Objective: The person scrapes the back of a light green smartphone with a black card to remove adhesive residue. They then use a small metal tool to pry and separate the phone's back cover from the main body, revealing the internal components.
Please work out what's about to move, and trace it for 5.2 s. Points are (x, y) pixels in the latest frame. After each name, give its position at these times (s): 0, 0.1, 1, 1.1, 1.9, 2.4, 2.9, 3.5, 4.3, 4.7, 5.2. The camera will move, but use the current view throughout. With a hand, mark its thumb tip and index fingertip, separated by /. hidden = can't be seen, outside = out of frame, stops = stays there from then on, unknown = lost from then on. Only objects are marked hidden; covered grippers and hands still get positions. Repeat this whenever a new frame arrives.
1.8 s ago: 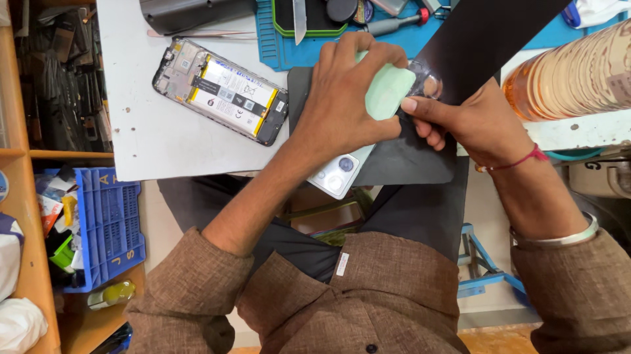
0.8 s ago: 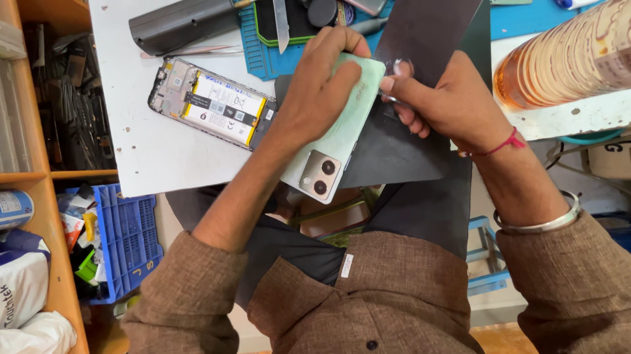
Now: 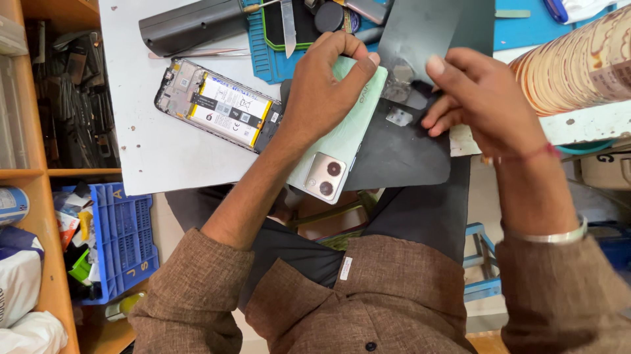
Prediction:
light green smartphone: (342, 130) (341, 129) (335, 126) (335, 129) (336, 131) (336, 130) (334, 129) stops
large black plastic card: (420, 41) (396, 42) stops
plastic bottle of amber liquid: (587, 65) (587, 65) (587, 65) (587, 65) (587, 65) (587, 65) (582, 54) (516, 35) (496, 22) (555, 11) (594, 55)
left hand: (374, 59)/(361, 65) (373, 60)/(359, 64) (366, 58)/(355, 62) (363, 59)/(352, 63) (366, 57)/(353, 62) (365, 56)/(353, 60) (351, 53)/(350, 54) (349, 64)/(350, 58) (346, 61)/(350, 56) (346, 58)/(349, 54) (364, 72)/(350, 58)
right hand: (431, 64)/(424, 75) (455, 96)/(470, 71) (590, 132)/(516, 166) (580, 147)/(520, 202) (435, 172)/(429, 162) (509, 168)/(521, 142) (553, 71)/(590, 27) (538, 64)/outside (515, 55)/outside (513, 59)/outside (595, 66)/outside

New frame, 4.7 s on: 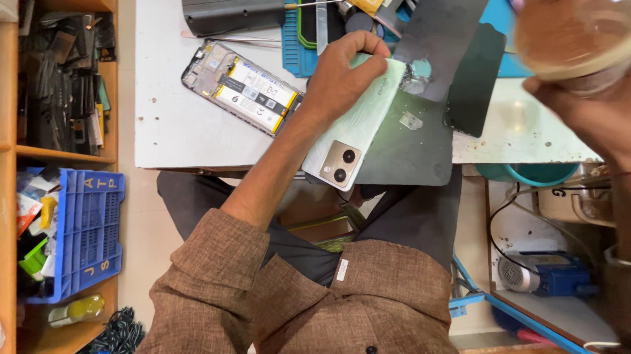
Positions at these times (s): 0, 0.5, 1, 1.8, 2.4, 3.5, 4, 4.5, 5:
light green smartphone: (357, 120) (360, 122) (360, 126) stops
large black plastic card: (443, 34) (443, 34) (460, 42) (471, 33) (481, 41) (489, 57) (484, 60) (490, 66) (489, 98)
plastic bottle of amber liquid: (577, 41) (600, 83) (573, 82) stops
left hand: (382, 62)/(383, 60) (396, 77)/(383, 63) (400, 80)/(387, 65) (404, 84)/(390, 72) (403, 83)/(390, 73) (404, 86)/(393, 80) (406, 82)/(393, 77) stops
right hand: (527, 82)/(559, 31) (594, 95)/(627, 62) (450, 65)/(425, 79) (419, 98)/(420, 112) (411, 106)/(417, 124) (409, 124)/(416, 130) (401, 122)/(408, 129) (403, 119)/(403, 129) (403, 134)/(399, 145)

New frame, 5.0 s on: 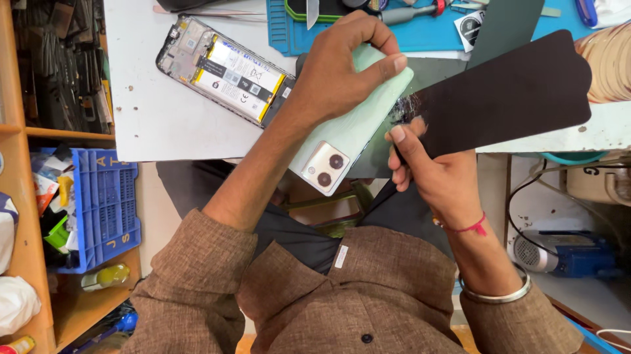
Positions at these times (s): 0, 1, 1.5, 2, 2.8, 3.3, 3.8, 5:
large black plastic card: (495, 96) (497, 89) (494, 115) (500, 87) (490, 71) (494, 66) (496, 75) (495, 94)
left hand: (402, 63)/(387, 56) (400, 54)/(385, 48) (402, 64)/(386, 55) (400, 53)/(383, 49) (405, 59)/(372, 48) (403, 59)/(371, 52) (405, 60)/(369, 53) (407, 54)/(371, 46)
right hand: (398, 126)/(394, 138) (394, 120)/(392, 134) (391, 134)/(386, 144) (392, 118)/(391, 134) (392, 125)/(395, 134) (388, 114)/(390, 125) (384, 120)/(389, 130) (385, 126)/(387, 139)

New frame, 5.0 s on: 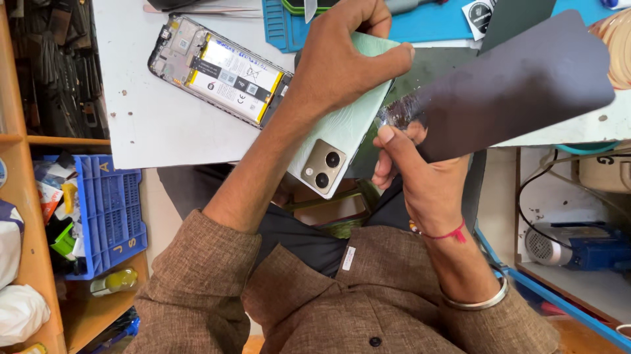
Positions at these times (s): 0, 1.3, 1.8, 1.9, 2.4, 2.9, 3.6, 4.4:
large black plastic card: (500, 90) (485, 68) (480, 65) (481, 71) (478, 80) (482, 61) (473, 71) (476, 74)
left hand: (406, 52)/(368, 46) (404, 55)/(359, 57) (401, 56)/(360, 57) (403, 57)/(359, 56) (400, 53)/(358, 54) (397, 51)/(359, 49) stops
right hand: (385, 128)/(388, 141) (377, 126)/(382, 129) (376, 127)/(384, 131) (376, 130)/(383, 132) (372, 142)/(384, 127) (381, 118)/(382, 126) (374, 130)/(381, 136) (372, 128)/(374, 134)

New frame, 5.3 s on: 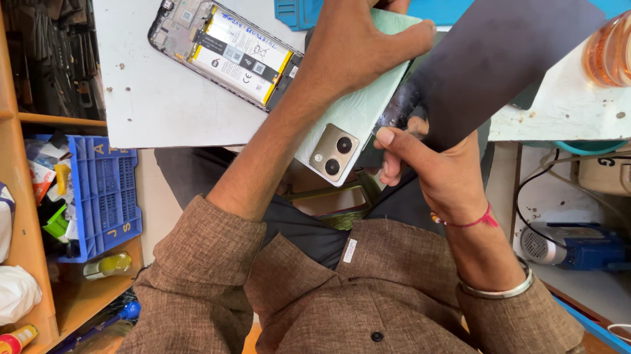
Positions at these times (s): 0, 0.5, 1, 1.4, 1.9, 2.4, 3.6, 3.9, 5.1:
large black plastic card: (493, 64) (500, 62) (530, 72) (526, 75) (515, 64) (465, 56) (470, 64) (473, 77) (467, 93)
left hand: (421, 35)/(379, 32) (418, 26)/(390, 17) (421, 18)/(408, 15) (413, 3)/(398, 20) outside/(378, 26) (410, 2)/(400, 24) (415, 16)/(400, 10) (414, 16)/(400, 10) unknown
right hand: (384, 133)/(391, 138) (387, 126)/(390, 134) (412, 116)/(409, 122) (411, 111)/(411, 121) (409, 97)/(414, 110) (382, 113)/(386, 113) (366, 143)/(372, 146) (364, 148)/(373, 156) (367, 151)/(382, 155)

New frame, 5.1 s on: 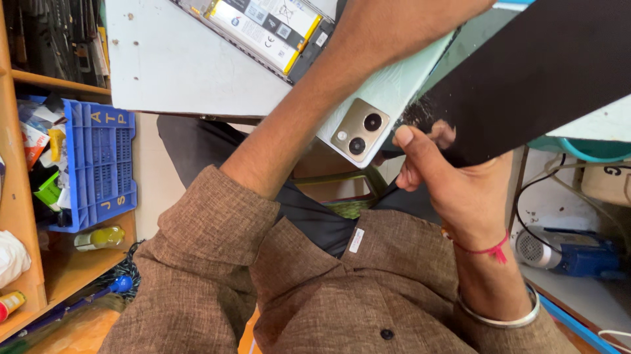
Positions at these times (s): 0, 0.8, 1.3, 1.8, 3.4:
large black plastic card: (532, 77) (527, 83) (537, 78) (523, 54) (522, 75)
right hand: (407, 135)/(424, 140) (401, 136)/(417, 143) (423, 131)/(434, 135) (410, 115)/(419, 126) (396, 145)/(412, 146)

